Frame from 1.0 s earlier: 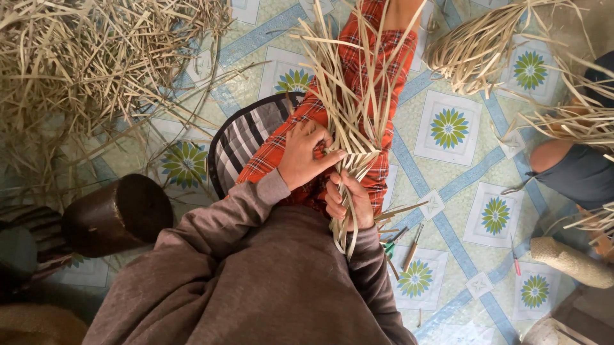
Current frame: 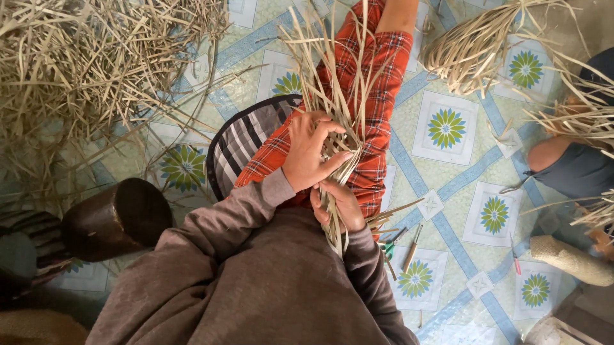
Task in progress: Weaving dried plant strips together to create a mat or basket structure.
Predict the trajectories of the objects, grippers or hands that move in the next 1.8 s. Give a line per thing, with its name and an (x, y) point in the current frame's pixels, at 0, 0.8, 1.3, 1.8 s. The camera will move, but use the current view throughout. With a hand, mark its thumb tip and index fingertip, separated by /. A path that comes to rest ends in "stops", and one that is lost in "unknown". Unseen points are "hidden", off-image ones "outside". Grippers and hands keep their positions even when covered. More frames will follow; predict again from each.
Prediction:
left hand: (351, 152)/(341, 131) (329, 146)/(329, 144) (326, 145)/(325, 146) (323, 135)/(323, 144)
right hand: (322, 182)/(316, 187) (330, 171)/(331, 189) (320, 176)/(315, 185) (312, 176)/(309, 183)

